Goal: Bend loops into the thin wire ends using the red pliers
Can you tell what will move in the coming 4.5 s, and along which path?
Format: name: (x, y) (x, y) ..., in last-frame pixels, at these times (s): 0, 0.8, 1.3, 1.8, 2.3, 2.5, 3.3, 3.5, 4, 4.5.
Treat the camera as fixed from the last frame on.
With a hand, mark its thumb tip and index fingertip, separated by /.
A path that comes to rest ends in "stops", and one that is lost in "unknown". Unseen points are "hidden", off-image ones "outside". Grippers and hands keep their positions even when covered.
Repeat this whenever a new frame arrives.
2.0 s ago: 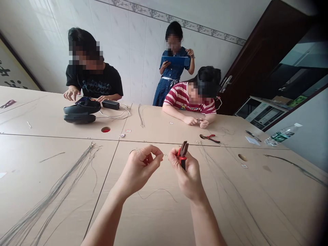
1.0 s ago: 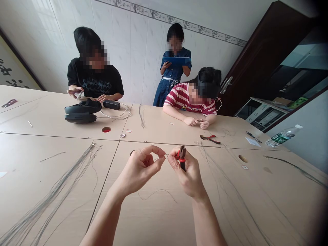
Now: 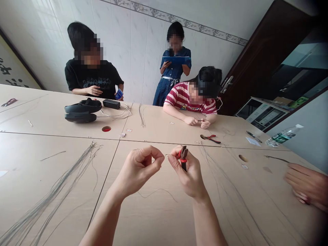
red and black pliers: (183, 159) (177, 164) (176, 163) (181, 160) (183, 159) (182, 159) (180, 160) (181, 159) (180, 159) (180, 163)
thin wire strand: (140, 195) (140, 201) (143, 202) (145, 200) (149, 196) (143, 192) (139, 194) stops
left hand: (159, 160)/(158, 166) (159, 156)/(155, 165) (161, 155)/(155, 163) (163, 156)/(160, 166) (158, 153)/(165, 161) (156, 155)/(162, 162) (156, 158)/(157, 164) (159, 161)/(160, 160) (160, 159)/(160, 164) (159, 161)/(159, 167)

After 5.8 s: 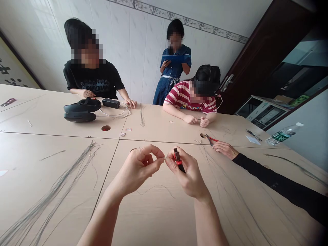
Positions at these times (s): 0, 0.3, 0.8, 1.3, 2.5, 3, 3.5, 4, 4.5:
red and black pliers: (178, 161) (178, 160) (180, 159) (179, 159) (180, 156) (187, 158) (180, 156) stops
right hand: (168, 157)/(172, 166) (168, 158)/(169, 162) (169, 155)/(171, 163) (168, 155)/(171, 162) (169, 153)/(172, 160) (175, 153)/(176, 162) (170, 156)/(171, 163) stops

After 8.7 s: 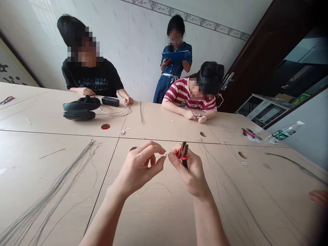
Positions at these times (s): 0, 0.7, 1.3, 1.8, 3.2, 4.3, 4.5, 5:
red and black pliers: (183, 157) (180, 159) (175, 162) (174, 161) (177, 155) (179, 155) (179, 155) (176, 157)
left hand: (162, 157)/(164, 157) (155, 156)/(158, 164) (158, 158)/(151, 160) (159, 156)/(155, 160) (160, 164)/(163, 159) (156, 157)/(157, 161) (157, 158)/(160, 165) (157, 158)/(151, 165)
right hand: (170, 154)/(174, 162) (167, 155)/(170, 162) (166, 159)/(167, 163) (166, 158)/(167, 162) (166, 156)/(169, 164) (166, 157)/(171, 165) (167, 156)/(172, 165) (164, 158)/(169, 166)

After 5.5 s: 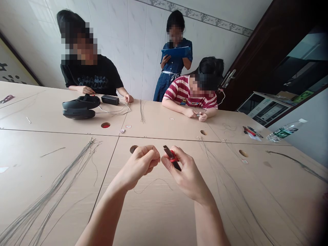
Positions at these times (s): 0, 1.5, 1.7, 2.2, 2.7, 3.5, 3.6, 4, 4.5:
red and black pliers: (173, 158) (172, 155) (171, 155) (178, 153) (180, 154) (180, 155) (179, 156) (177, 158) (173, 160)
thin wire strand: (135, 191) (141, 186) (141, 186) (139, 184) (139, 184) (136, 187) (136, 188) (136, 190) (135, 192)
left hand: (156, 157)/(150, 162) (156, 162)/(154, 167) (156, 161)/(155, 168) (154, 159)/(154, 163) (155, 161)/(153, 166) (156, 153)/(160, 159) (156, 154)/(159, 165) (157, 157)/(153, 164) (159, 157)/(154, 161)

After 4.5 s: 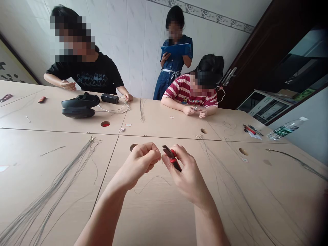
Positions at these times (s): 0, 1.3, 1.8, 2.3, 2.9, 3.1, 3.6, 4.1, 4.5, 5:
red and black pliers: (173, 159) (179, 152) (182, 152) (181, 153) (181, 157) (179, 162) (175, 161) (174, 159) (174, 155) (176, 152)
thin wire strand: (135, 190) (139, 181) (140, 182) (138, 184) (134, 185) stops
left hand: (158, 155)/(153, 159) (157, 153)/(159, 159) (159, 156)/(156, 163) (160, 157)/(156, 164) (153, 153)/(159, 158) (154, 156)/(157, 160) (158, 154)/(156, 159) (159, 152)/(153, 157) (159, 154)/(153, 159) (163, 153)/(161, 159)

